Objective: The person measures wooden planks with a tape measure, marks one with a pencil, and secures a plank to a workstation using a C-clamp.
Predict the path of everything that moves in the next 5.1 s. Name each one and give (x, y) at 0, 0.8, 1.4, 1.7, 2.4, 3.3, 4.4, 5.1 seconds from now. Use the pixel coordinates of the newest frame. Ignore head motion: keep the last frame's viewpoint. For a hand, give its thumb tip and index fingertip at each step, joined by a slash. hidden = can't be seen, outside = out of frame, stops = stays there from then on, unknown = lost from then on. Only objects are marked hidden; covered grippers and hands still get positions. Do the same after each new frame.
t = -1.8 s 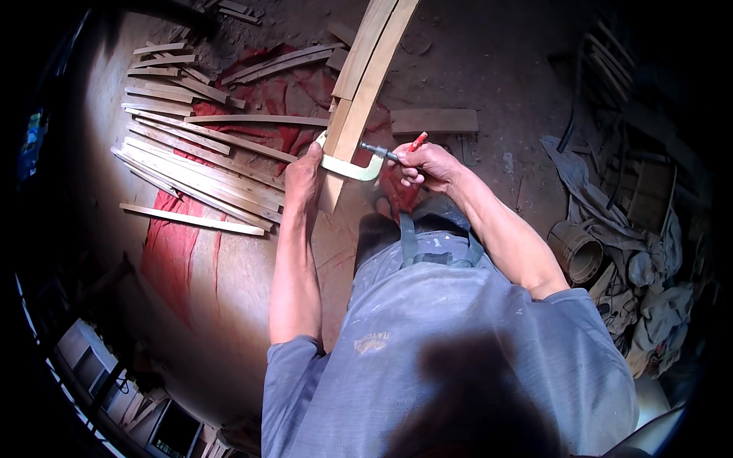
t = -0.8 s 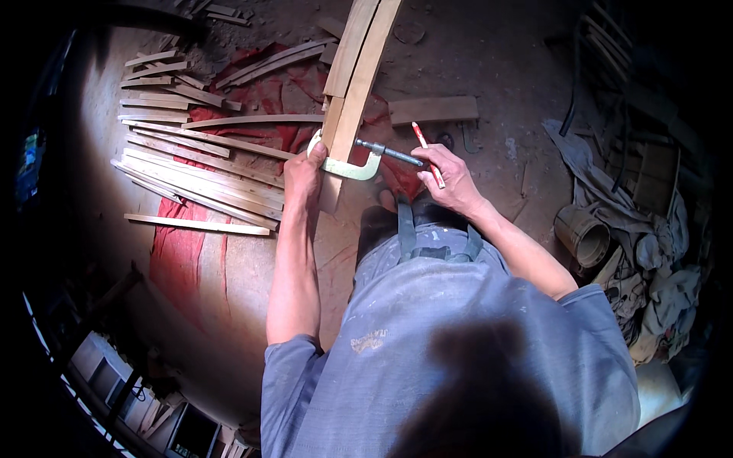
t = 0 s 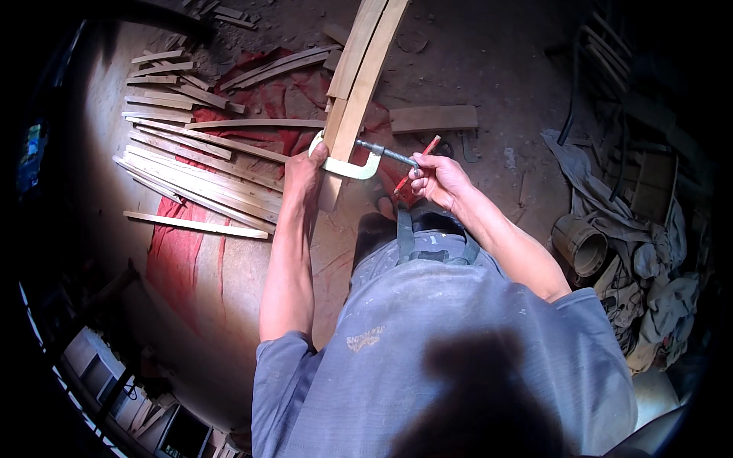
left hand: (323, 144)/(332, 155) (323, 142)/(331, 155) (324, 146)/(330, 156) (324, 145)/(330, 156) (328, 145)/(335, 152) (329, 146)/(335, 152) (326, 184)/(330, 179) (329, 183)/(331, 176)
right hand: (417, 155)/(413, 162) (417, 174)/(420, 157) (411, 168)/(412, 163) (410, 167)/(409, 168) (421, 184)/(420, 165) (421, 158)/(417, 173) (418, 183)/(410, 165) (403, 174)/(407, 184)

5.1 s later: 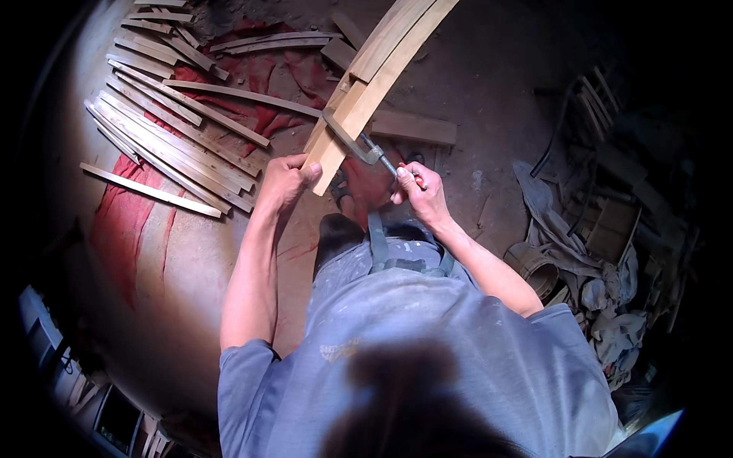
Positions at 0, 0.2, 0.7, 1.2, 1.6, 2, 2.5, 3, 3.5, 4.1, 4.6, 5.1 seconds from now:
pale green C-clamp: (355, 147) (355, 146) (351, 155) (348, 159) (349, 159) (346, 159) (344, 161) (344, 160) (345, 161) (354, 160) stops
red pencil: (415, 177) (424, 178) (422, 171) (421, 164) (428, 166) (426, 166) (423, 166) (420, 166) (424, 164) (428, 161) (421, 158) (413, 154)
left hand: (320, 166)/(321, 159) (309, 128)/(321, 137) (330, 111)/(334, 109) (326, 117)/(327, 114) (329, 118)/(331, 119) (330, 117)/(330, 112) (327, 119)/(326, 113) (325, 119)/(322, 114) (330, 118)/(329, 109) (337, 120)/(338, 110) stops
right hand: (399, 172)/(399, 183) (413, 174)/(405, 174) (408, 161)/(390, 177) (399, 171)/(399, 164) (410, 163)/(409, 168) (409, 161)/(403, 163) (409, 164)/(402, 162) (404, 175)/(405, 168) (409, 170)/(400, 177) (401, 176)/(402, 170) (416, 150)/(395, 161) (393, 170)/(395, 168)

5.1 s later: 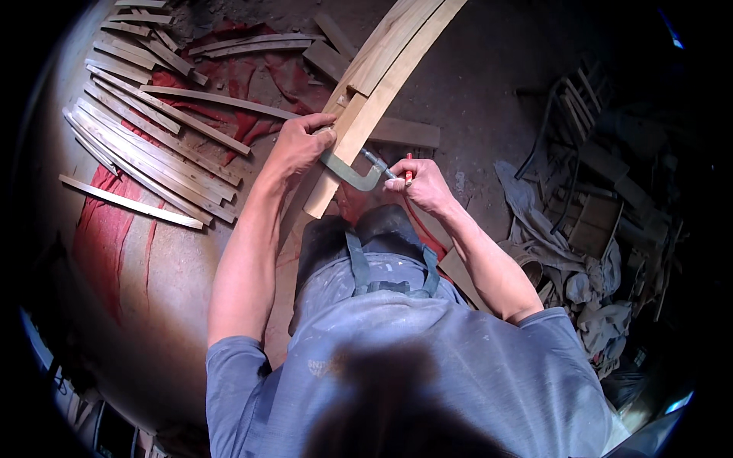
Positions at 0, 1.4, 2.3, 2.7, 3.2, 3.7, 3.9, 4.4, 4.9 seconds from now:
red pencil: (409, 168) (403, 162) (403, 162) (405, 159) (402, 168) (410, 167) (415, 167) (409, 168) (428, 178)
bundle of long curved wooden planks: (384, 69) (380, 74) (377, 72) (373, 75) (371, 79) stops
left hand: (334, 136)/(333, 120) (334, 136)/(330, 112) (333, 135)/(325, 108) (332, 132)/(324, 107) (331, 132)/(322, 107) (334, 131)/(326, 108) (333, 129)/(324, 111) (329, 131)/(335, 120) (325, 131)/(333, 121)
right hand: (388, 185)/(391, 183) (397, 186)/(389, 179) (387, 187)/(384, 179) (387, 181)/(388, 172) (384, 187)/(380, 180) (386, 186)/(388, 176) (387, 184)/(391, 175) (385, 185)/(388, 178) (404, 184)/(402, 179)

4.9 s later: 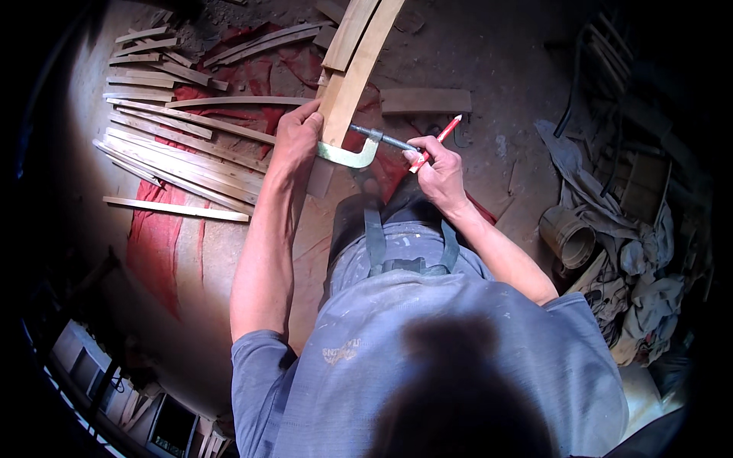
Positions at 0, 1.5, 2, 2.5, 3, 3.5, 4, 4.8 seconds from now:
bundle of long curved wooden planks: (350, 55) (346, 65) (349, 64) (352, 57) (351, 56) (353, 50) outside outside
left hand: (320, 114)/(329, 102) (312, 107)/(316, 99) (309, 178)/(318, 172) (312, 180)/(319, 176) (309, 107)/(325, 117) (329, 100)/(330, 124) (329, 108)/(325, 129) (335, 102)/(329, 117)
right hand: (411, 152)/(409, 148) (415, 143)/(409, 151) (416, 143)/(408, 149) (416, 144)/(410, 150) (423, 150)/(418, 159) (415, 149)/(411, 163) (414, 148)/(410, 164) (398, 188)/(408, 166)

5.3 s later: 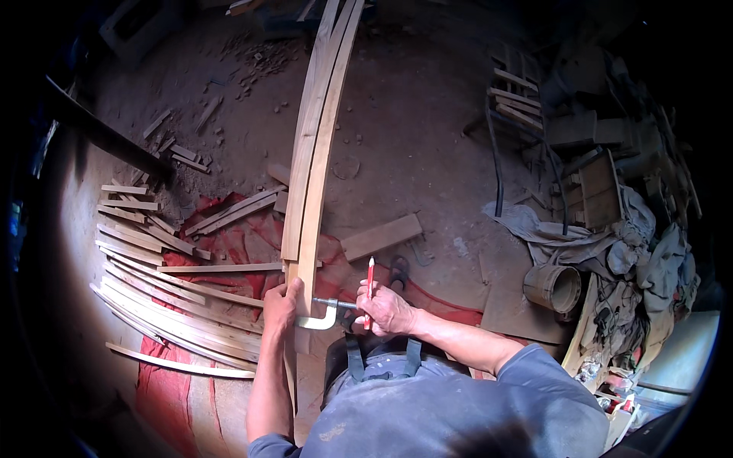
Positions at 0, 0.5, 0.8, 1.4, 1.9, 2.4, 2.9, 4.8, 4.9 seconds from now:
red pencil: (369, 293) (348, 292) (346, 294) (379, 291) (374, 304) (376, 290) (367, 298) (484, 99) (484, 97)
bundle of long curved wooden planks: (314, 140) (317, 119) (316, 117) (304, 211) (303, 225) (307, 198) (311, 166) (330, 61) (330, 59)
left hand: (298, 281)/(298, 292) (291, 288)/(288, 303) (289, 292)/(285, 309) (296, 284)/(296, 295) (302, 276)/(299, 283) (298, 268)/(299, 278) (290, 274)/(286, 263) (358, 64)/(337, 52) (358, 64)/(337, 52)
right hand: (363, 317)/(361, 307) (351, 312)/(354, 309) (348, 319)/(353, 314) (355, 313)/(365, 299) (365, 298)/(367, 300) (365, 285)/(366, 289) (355, 293)/(358, 297) (479, 98)/(479, 101) (479, 96)/(479, 99)

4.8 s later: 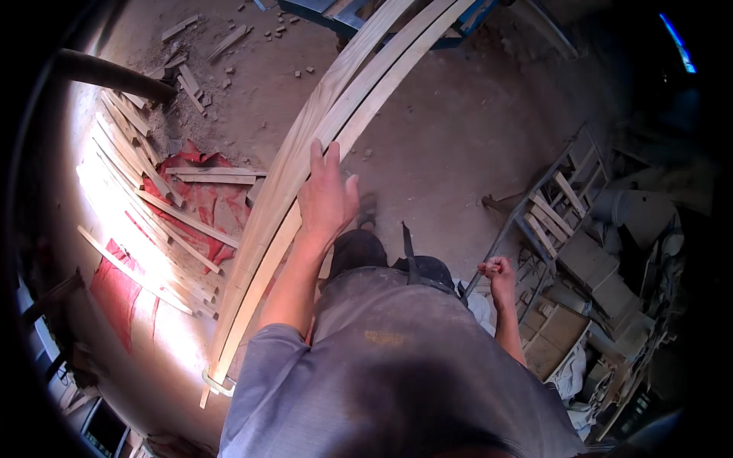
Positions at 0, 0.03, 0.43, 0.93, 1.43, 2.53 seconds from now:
red pencil: (493, 267) (494, 265) (494, 188) (481, 99) (463, 133) hidden
bundle of long curved wooden planks: (315, 155) (316, 152) (315, 144) (288, 184) (289, 185) (409, 28)
left hand: (351, 180)/(331, 143) (352, 180)/(332, 144) (349, 150)/(329, 131) (278, 156)/(277, 172) (281, 158)/(288, 167) (414, 70)/(406, 74)
right hand: (489, 262)/(486, 264) (490, 260)/(487, 262) (482, 200)/(485, 198) (474, 117)/(475, 113) (464, 149)/(460, 149) (538, 125)/(537, 126)

